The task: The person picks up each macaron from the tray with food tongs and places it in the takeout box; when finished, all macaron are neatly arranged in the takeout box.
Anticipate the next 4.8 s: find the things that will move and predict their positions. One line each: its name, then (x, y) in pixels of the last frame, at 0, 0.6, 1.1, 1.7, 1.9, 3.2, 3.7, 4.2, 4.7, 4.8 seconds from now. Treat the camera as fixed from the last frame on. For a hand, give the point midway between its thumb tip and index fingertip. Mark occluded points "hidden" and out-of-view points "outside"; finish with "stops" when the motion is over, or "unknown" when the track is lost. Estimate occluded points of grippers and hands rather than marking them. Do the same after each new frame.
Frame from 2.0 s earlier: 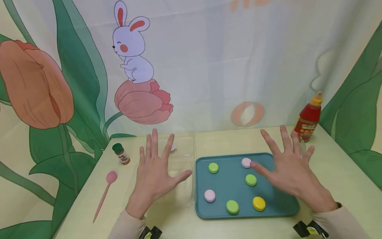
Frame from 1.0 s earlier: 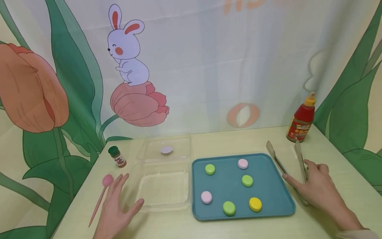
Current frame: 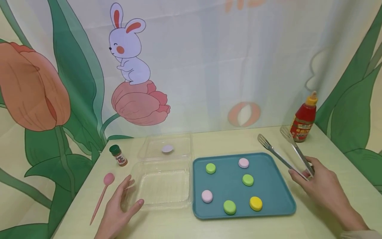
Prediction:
metal food tongs: (290, 155) (270, 167) (268, 172) (267, 168) (266, 166) (183, 162) (168, 173) (168, 176) (169, 170) (171, 165)
pink macaron: (244, 163) (244, 163) (244, 162) (245, 156) (244, 154) (161, 160) (150, 174) (151, 178) stops
right hand: (288, 161) (271, 172) (269, 178) (270, 177) (269, 174) (195, 166) (181, 175) (180, 177) (182, 172) (184, 167)

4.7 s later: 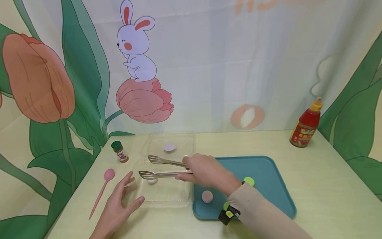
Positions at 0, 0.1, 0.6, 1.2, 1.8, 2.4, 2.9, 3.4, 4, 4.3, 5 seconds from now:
metal food tongs: (171, 169) (173, 163) (198, 139) (246, 137) (276, 167) (278, 187) (279, 189) (278, 186) (259, 165) (239, 157) (200, 162)
green macaron: (249, 182) (249, 182) (249, 182) (249, 182) (249, 182) (249, 182) (250, 179) (250, 175) (231, 155) (211, 150) (176, 160)
right hand: (184, 171) (185, 166) (209, 150) (251, 149) (279, 177) (280, 194) (280, 196) (281, 192) (266, 174) (248, 167) (212, 168)

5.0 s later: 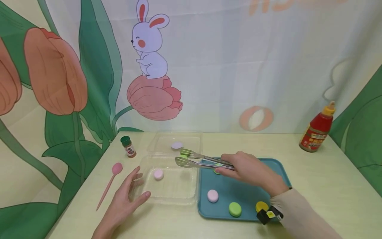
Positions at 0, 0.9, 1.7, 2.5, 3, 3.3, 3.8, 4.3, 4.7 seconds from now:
metal food tongs: (207, 161) (191, 170) (190, 170) (194, 158) (216, 152) (234, 154) (254, 167) (265, 197) (267, 206)
green macaron: (184, 158) (173, 170) (173, 170) stops
right hand: (219, 167) (202, 172) (200, 172) (206, 165) (223, 158) (238, 160) (257, 170) (269, 194) (271, 201)

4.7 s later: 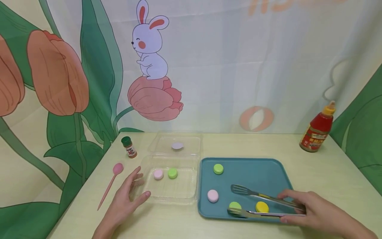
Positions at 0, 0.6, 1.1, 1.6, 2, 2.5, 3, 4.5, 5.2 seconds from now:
metal food tongs: (267, 206) (268, 195) (267, 189) (252, 173) (230, 167) (213, 168) (204, 169) (205, 165) (244, 161)
green macaron: (235, 208) (237, 190) (237, 182) (222, 166) (203, 163) (189, 166) (184, 169) (185, 175) (185, 175)
right hand: (271, 201) (272, 197) (271, 192) (258, 177) (238, 172) (222, 171) (214, 170) (215, 169) (252, 170)

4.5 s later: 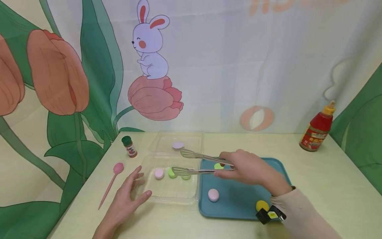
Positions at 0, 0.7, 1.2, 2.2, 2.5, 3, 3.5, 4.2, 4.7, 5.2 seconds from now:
metal food tongs: (205, 165) (244, 160) (286, 189) (300, 211) (300, 208) (297, 202) (275, 183) (217, 172) (188, 175) (180, 182)
yellow macaron: (262, 206) (262, 206) (262, 206) (263, 202) (265, 196) (264, 188) (242, 172) (187, 167) (162, 174) (157, 183)
right hand: (216, 168) (252, 169) (289, 196) (300, 216) (299, 214) (297, 208) (280, 191) (231, 177) (202, 178) (191, 182)

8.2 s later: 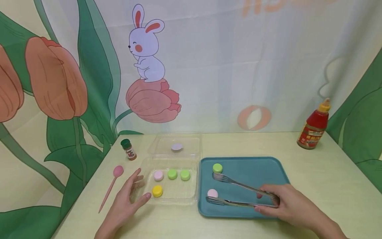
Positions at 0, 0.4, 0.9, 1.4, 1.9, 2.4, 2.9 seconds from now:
metal food tongs: (245, 195) (243, 198) (243, 198) (243, 189) (230, 181) (212, 183) (198, 185)
pink macaron: (213, 195) (213, 195) (212, 194) (212, 184) (200, 176) (183, 181) (172, 186)
right hand: (250, 196) (249, 199) (248, 201) (250, 194) (239, 186) (222, 186) (208, 186)

